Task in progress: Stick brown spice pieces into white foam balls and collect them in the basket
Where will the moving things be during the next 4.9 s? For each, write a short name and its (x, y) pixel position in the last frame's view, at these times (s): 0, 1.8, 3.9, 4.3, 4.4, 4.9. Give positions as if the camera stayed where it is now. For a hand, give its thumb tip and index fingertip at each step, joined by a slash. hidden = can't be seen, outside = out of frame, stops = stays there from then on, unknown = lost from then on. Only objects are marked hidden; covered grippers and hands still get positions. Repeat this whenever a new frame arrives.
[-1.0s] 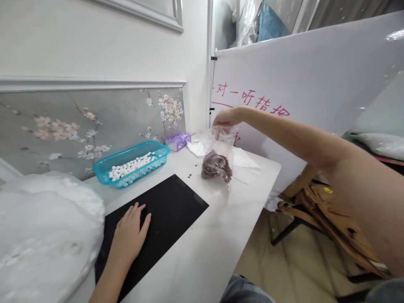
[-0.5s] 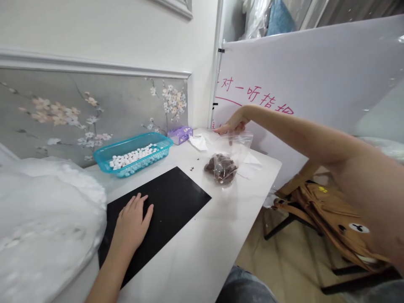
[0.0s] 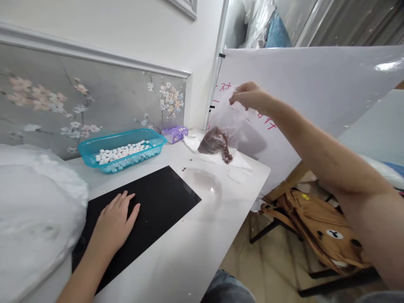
clear zip bag: (222, 126) hidden (213, 147) (210, 146) (210, 146) (207, 143)
pile of brown spice pieces: (213, 141) hidden (209, 155) (208, 153) (207, 152) (205, 149)

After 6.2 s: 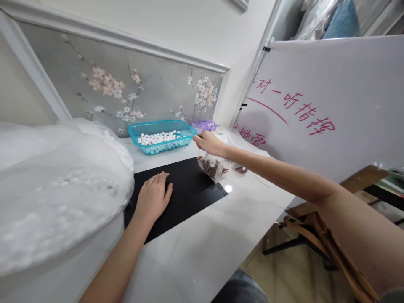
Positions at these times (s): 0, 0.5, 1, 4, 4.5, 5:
clear zip bag: (213, 165) (209, 171) (207, 173) hidden hidden hidden
pile of brown spice pieces: (209, 167) (192, 174) (177, 180) (183, 177) stops
left hand: (171, 184)/(170, 175) (154, 177)/(154, 175) (154, 178)/(155, 176) (156, 180)/(154, 176) stops
right hand: (194, 139)/(200, 147) (167, 176)/(174, 177) (166, 175)/(173, 175) unknown

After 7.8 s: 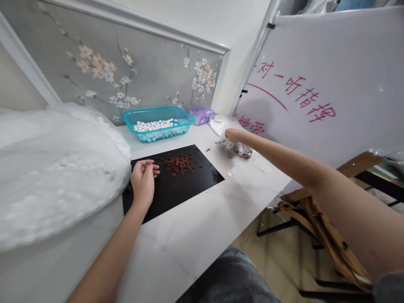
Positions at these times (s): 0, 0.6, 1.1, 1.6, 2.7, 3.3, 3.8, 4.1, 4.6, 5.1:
clear zip bag: (232, 146) (233, 137) (226, 134) (227, 136) hidden (247, 122) stops
pile of brown spice pieces: (179, 163) (179, 163) (179, 163) (179, 163) (179, 163) (182, 163) (186, 162) (185, 158) (186, 161) (184, 154)
left hand: (152, 166)/(153, 163) (152, 166)/(153, 163) (153, 165)/(153, 163) (153, 166)/(153, 163) (153, 165)/(153, 164) (179, 174)/(174, 162) (194, 178)/(175, 156) (186, 168)/(171, 149) (191, 160)/(179, 149) (74, 167)/(69, 173)
right hand: (220, 142)/(221, 138) (230, 123)/(231, 124) (194, 152)/(190, 152) (206, 171)/(208, 169) unknown

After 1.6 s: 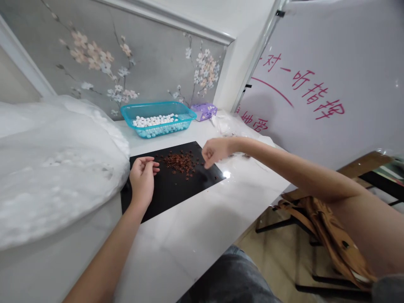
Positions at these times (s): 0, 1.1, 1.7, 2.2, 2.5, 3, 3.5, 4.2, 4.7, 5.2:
clear zip bag: (230, 133) hidden (251, 119) stops
pile of brown spice pieces: (180, 162) (180, 162) (183, 162) (186, 161) (185, 157) (187, 159) (185, 152) stops
white foam ball: hidden hidden hidden hidden hidden hidden (61, 159) (155, 143) (194, 160) (195, 160)
left hand: (152, 163)/(153, 160) (152, 163)/(153, 161) (180, 172)/(174, 159) (194, 176)/(176, 153) (187, 166)/(171, 146) (191, 158)/(179, 146) (69, 164)/(65, 170) (159, 146)/(153, 142) (196, 162)/(193, 159) (196, 163)/(196, 161)

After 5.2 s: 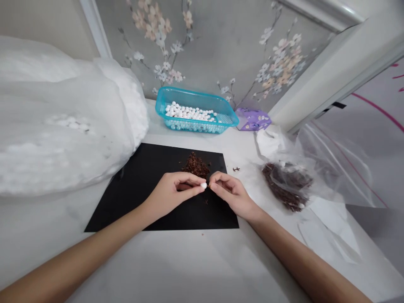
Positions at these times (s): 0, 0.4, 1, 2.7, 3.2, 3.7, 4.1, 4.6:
white foam ball: (204, 185) (204, 188) (199, 182) (165, 143) stops
white foam ball: hidden hidden hidden (85, 127) (189, 161) (202, 186) (202, 192) (204, 196)
small brown spice piece: hidden hidden hidden (214, 178) (213, 178) (208, 185) (212, 184) (208, 194)
left hand: (205, 189)/(207, 184) (206, 191)/(207, 187) (198, 183)/(199, 179) (90, 132)/(77, 128) (190, 161)/(191, 160) (205, 189)/(205, 185) (206, 196)/(204, 190) (207, 201)/(204, 196)
right hand: (211, 184)/(211, 188) (210, 186)/(213, 190) (210, 184)/(216, 184) (217, 178)/(216, 176) (216, 180)/(215, 177) (213, 189)/(208, 188) (218, 191)/(214, 188) (214, 201)/(211, 201)

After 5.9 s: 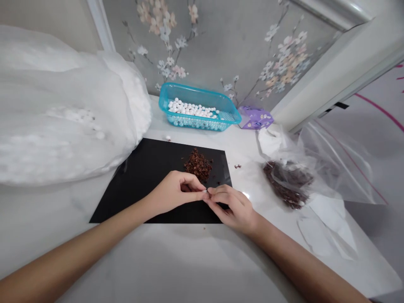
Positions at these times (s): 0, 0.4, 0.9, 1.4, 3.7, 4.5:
white foam ball: (206, 193) (207, 194) (207, 191) (206, 191) (180, 154) (180, 154)
small brown spice piece: hidden hidden hidden hidden (204, 193) (212, 188)
right hand: (210, 201)/(210, 205) (210, 202)/(214, 209) (210, 198)/(211, 194) (211, 197)/(210, 191) (211, 195)/(208, 197) (216, 193)/(212, 190)

